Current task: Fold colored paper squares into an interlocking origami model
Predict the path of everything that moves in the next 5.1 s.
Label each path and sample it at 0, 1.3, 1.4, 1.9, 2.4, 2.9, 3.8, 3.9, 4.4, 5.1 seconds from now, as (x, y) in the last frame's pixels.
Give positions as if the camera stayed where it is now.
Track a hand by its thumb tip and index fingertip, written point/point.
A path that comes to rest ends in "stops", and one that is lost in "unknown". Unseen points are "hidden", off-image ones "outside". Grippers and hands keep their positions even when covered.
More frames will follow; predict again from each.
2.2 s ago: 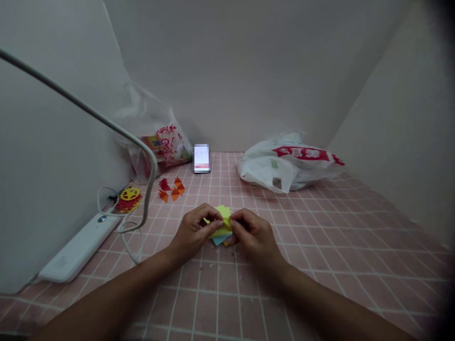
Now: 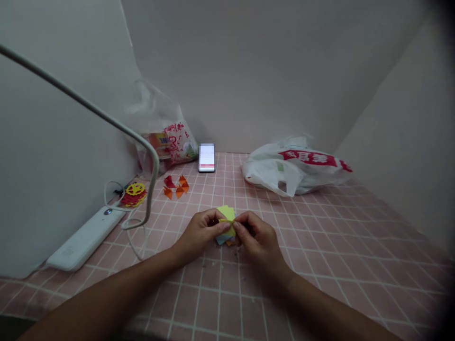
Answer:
left hand: (232, 224)/(226, 229) (225, 217)/(223, 226) (228, 220)/(225, 225) (227, 218)/(222, 230) (226, 216)/(222, 228) (230, 222)/(223, 230) (227, 220)/(223, 226) (227, 218)/(224, 226) (231, 226)/(221, 233) (229, 225)/(221, 234)
right hand: (234, 223)/(235, 231) (223, 230)/(229, 240) (224, 228)/(230, 240) (224, 228)/(230, 239) (222, 231)/(225, 242) (229, 222)/(233, 232) (229, 225)/(235, 232) (230, 225)/(236, 232) (232, 220)/(236, 232) (232, 217)/(234, 227)

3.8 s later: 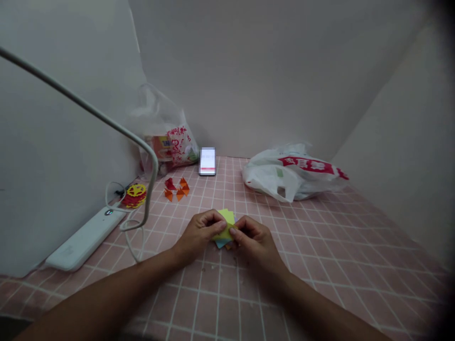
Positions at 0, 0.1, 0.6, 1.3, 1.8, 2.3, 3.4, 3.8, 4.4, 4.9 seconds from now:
left hand: (227, 223)/(224, 229) (227, 222)/(225, 229) (231, 230)/(221, 237) (229, 229)/(221, 237) (233, 229)/(225, 238) (232, 233)/(224, 243) (231, 225)/(223, 225) (230, 226)/(224, 223) (225, 227)/(223, 225) (226, 227)/(225, 227)
right hand: (229, 228)/(235, 236) (230, 228)/(236, 236) (232, 224)/(236, 236) (233, 221)/(234, 231) (233, 222)/(236, 232) (233, 221)/(235, 233) (233, 225)/(234, 222) stops

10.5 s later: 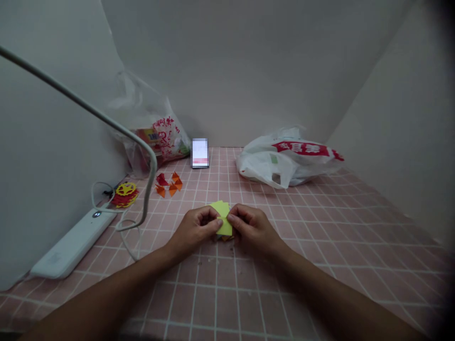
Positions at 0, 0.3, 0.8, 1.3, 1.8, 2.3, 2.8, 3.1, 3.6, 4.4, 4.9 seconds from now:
yellow folded origami paper: (225, 225) (221, 221) (221, 219) (223, 219) (223, 219) (223, 219) (224, 218) (225, 216) stops
right hand: (226, 215)/(231, 226) (221, 219)/(227, 227) (225, 216)/(231, 213) (226, 216)/(231, 216) (226, 217)/(231, 216) (224, 219)/(230, 217) stops

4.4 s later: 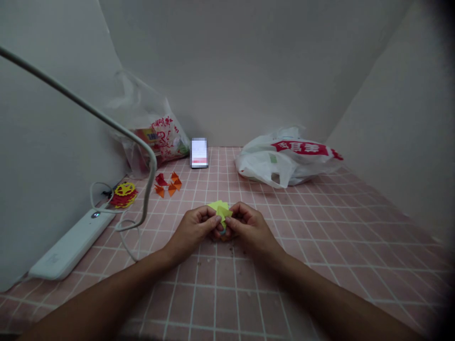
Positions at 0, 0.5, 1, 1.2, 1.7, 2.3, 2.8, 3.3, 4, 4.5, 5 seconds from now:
yellow folded origami paper: (223, 215) (224, 214) (223, 214) (223, 214) (222, 214) (221, 218) (221, 220) (221, 222) (221, 226) stops
right hand: (223, 217)/(231, 219) (222, 220)/(230, 220) (222, 219)/(231, 220) (222, 218)/(228, 220) (222, 220)/(228, 218) (221, 221)/(229, 220) (222, 221)/(226, 218) (224, 220)/(223, 219) (227, 221)/(223, 228) stops

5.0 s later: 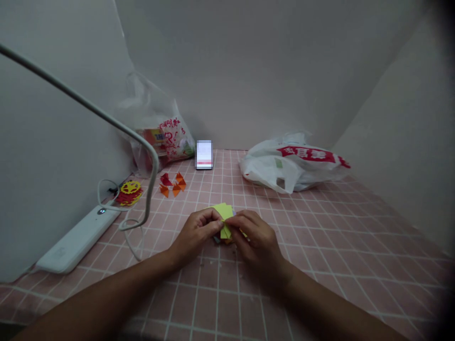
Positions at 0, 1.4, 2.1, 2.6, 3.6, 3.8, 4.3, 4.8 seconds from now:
left hand: (226, 222)/(222, 229) (226, 224)/(225, 221) (221, 222)/(222, 221) (226, 219)/(222, 222) (226, 220)/(222, 219) (226, 220)/(222, 215) stops

